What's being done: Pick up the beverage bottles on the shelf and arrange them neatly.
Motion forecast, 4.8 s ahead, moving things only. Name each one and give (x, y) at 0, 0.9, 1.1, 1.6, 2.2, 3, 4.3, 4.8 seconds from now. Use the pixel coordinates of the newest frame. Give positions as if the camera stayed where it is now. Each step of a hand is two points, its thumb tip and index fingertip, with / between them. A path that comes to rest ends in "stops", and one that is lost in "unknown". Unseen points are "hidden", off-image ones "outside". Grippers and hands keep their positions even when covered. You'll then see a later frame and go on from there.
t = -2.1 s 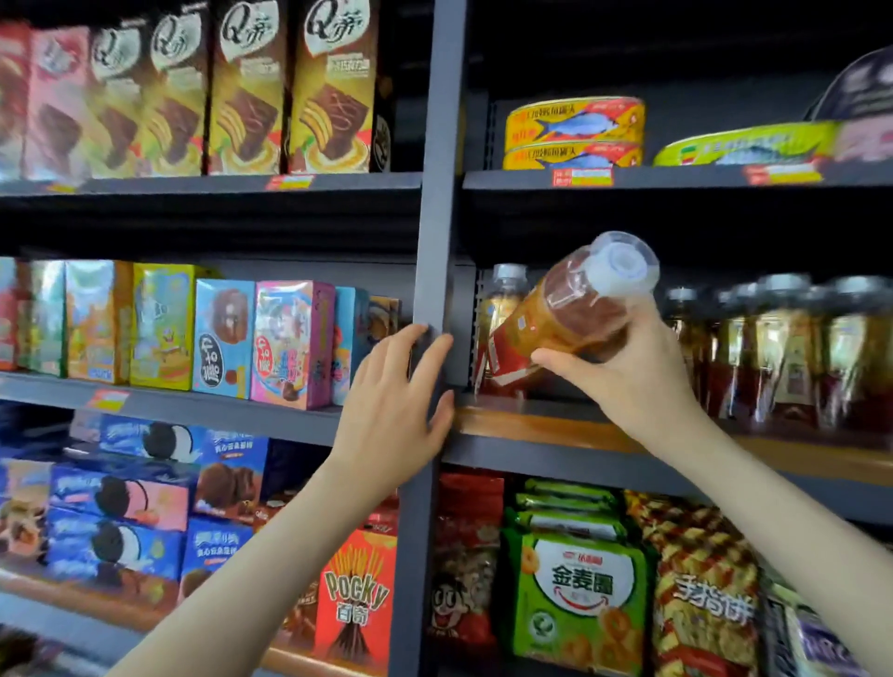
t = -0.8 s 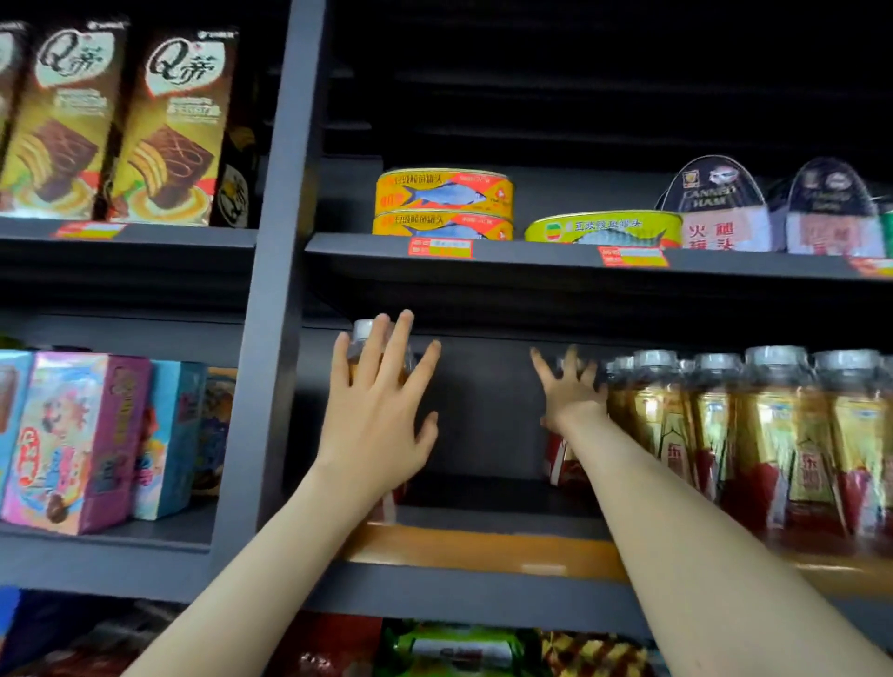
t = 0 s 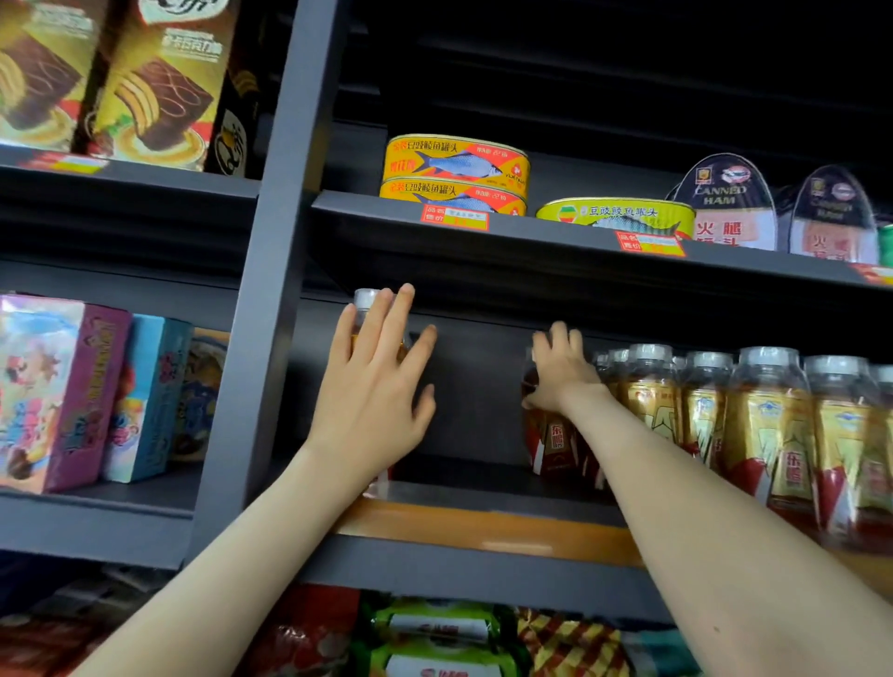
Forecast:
gold and red drink bottle: (554, 412) (626, 364) (702, 445) outside outside outside outside outside
left hand: (420, 383)/(416, 329) (628, 449)/(563, 329) (699, 534)/(619, 364) outside outside outside outside outside
right hand: (527, 403)/(538, 330) (566, 397)/(646, 249) (618, 459)/(694, 294) outside/(575, 606) outside outside outside outside

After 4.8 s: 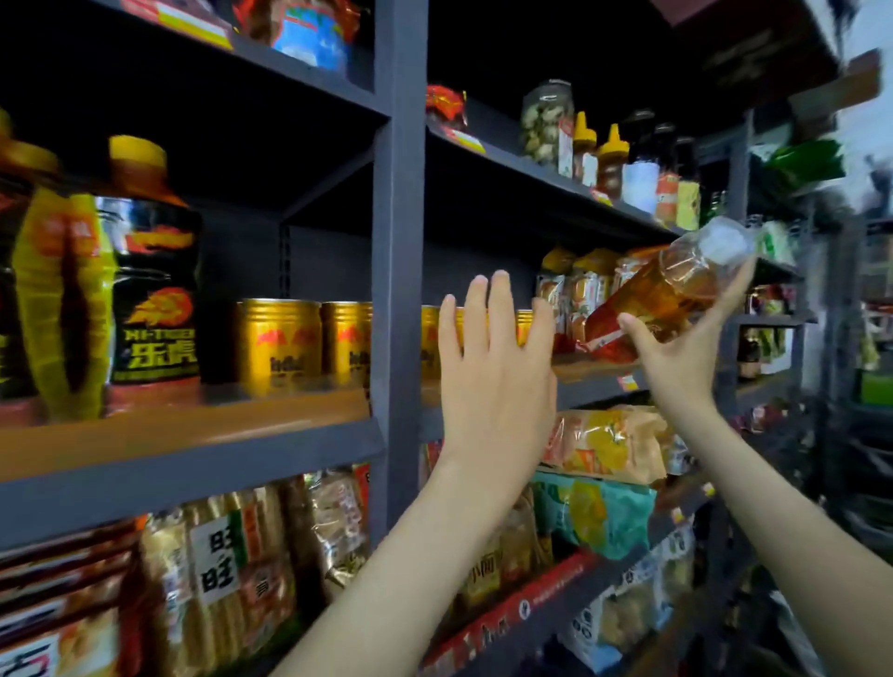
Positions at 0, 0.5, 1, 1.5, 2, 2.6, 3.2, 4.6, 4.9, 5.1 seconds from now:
gold and red drink bottle: (664, 293) (648, 301) (639, 303) (686, 301) hidden hidden hidden hidden hidden hidden
left hand: (530, 363)/(527, 310) (549, 359)/(550, 332) (571, 347)/(535, 325) (427, 372)/(404, 310) unknown
right hand: (624, 310)/(744, 259) (618, 313)/(669, 254) (610, 322)/(638, 268) (443, 307)/(474, 205) unknown

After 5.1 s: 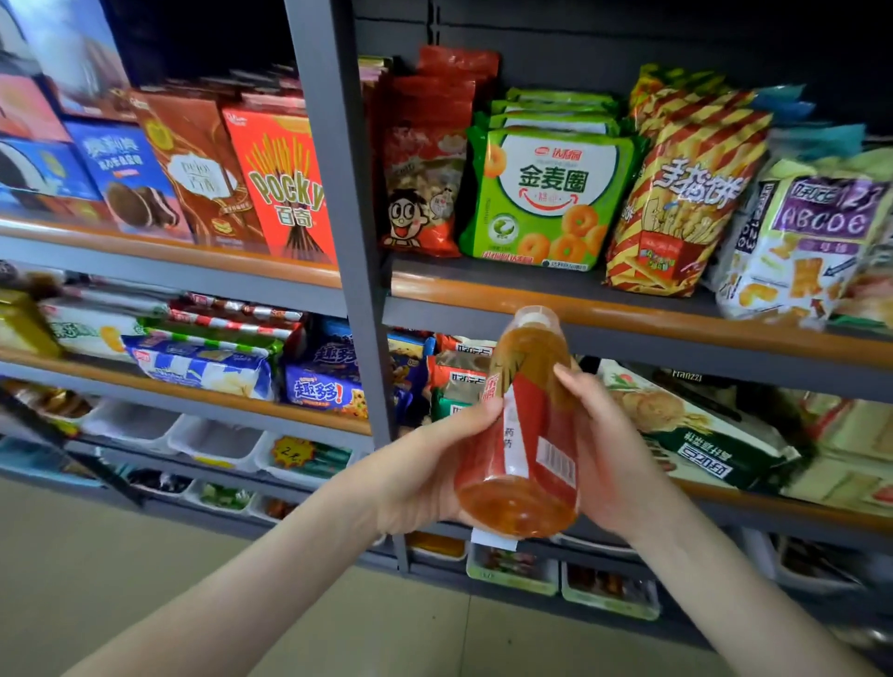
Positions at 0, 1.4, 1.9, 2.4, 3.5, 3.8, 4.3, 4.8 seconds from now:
gold and red drink bottle: (522, 426) outside outside outside outside stops
gold and red drink bottle: hidden outside outside outside outside outside hidden (706, 234)
left hand: (509, 410)/(533, 429) outside outside outside outside outside unknown
right hand: (539, 369)/(503, 362) outside outside outside outside outside unknown

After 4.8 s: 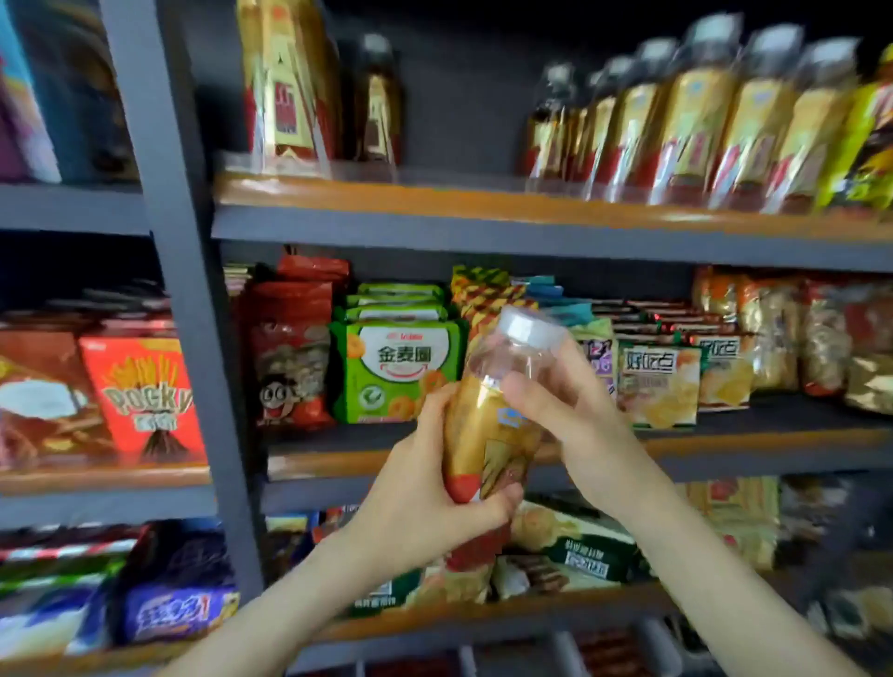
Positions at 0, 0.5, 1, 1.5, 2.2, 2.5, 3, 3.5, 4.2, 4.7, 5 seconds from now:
gold and red drink bottle: (491, 436) (408, 643) outside outside (317, 669) (343, 648) (382, 527) outside (372, 94) (373, 110) (373, 101)
left hand: (527, 496)/(492, 389) (455, 620)/(461, 621) outside outside (361, 672)/(350, 672) (344, 595)/(365, 628) (416, 603)/(377, 518) (289, 142)/(288, 54) (330, 111)/outside (353, 94)/outside (433, 108)/(431, 6)
right hand: (499, 388)/(498, 316) (412, 556)/(411, 553) (407, 610)/(365, 657) (375, 666)/(361, 638) outside/(323, 608) outside/(333, 581) (366, 565)/(409, 359) (479, 41)/outside (354, 118)/outside (384, 135)/(401, 19) (515, 140)/(541, 36)

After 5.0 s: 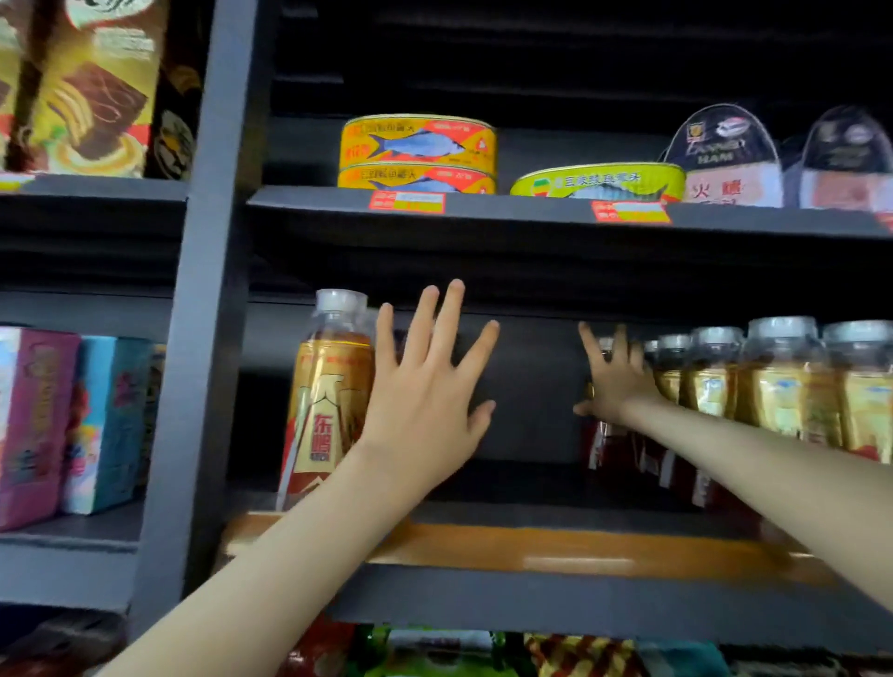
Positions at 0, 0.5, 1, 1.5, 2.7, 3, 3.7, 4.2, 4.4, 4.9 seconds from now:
gold and red drink bottle: (607, 408) (611, 397) (632, 363) hidden outside outside hidden hidden outside outside
left hand: (480, 408)/(476, 328) (492, 427)/(482, 343) (535, 392)/(509, 301) (682, 611)/(610, 478) outside outside unknown
right hand: (573, 406)/(587, 319) (586, 402)/(581, 324) (580, 389)/(557, 303) outside/(608, 377) outside outside unknown

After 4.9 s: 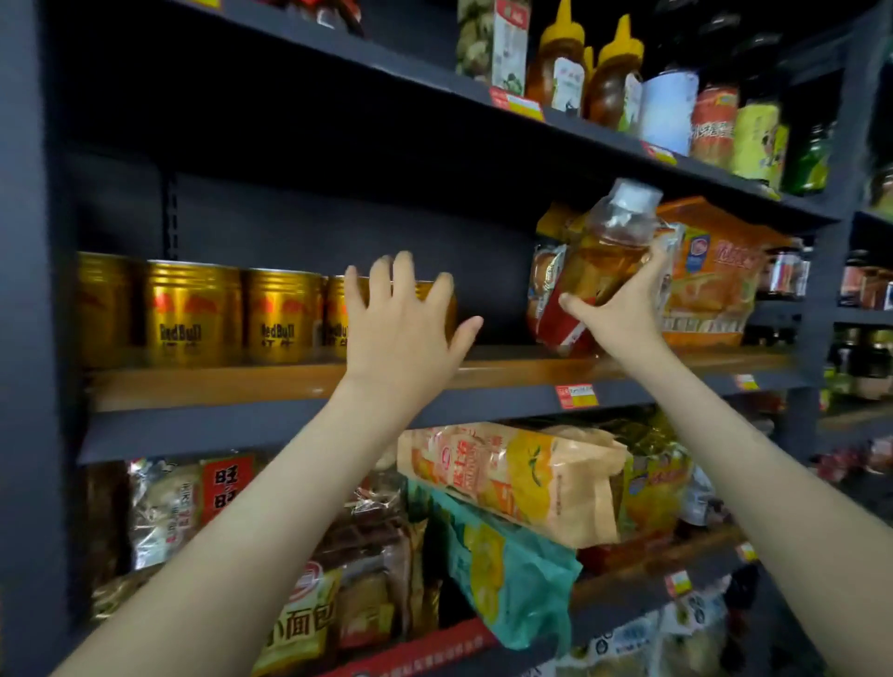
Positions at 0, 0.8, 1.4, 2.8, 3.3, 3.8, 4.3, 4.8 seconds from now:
left hand: (476, 313)/(433, 284) (335, 308)/(314, 268) unknown
right hand: (564, 295)/(645, 239) (475, 291)/(522, 225) unknown

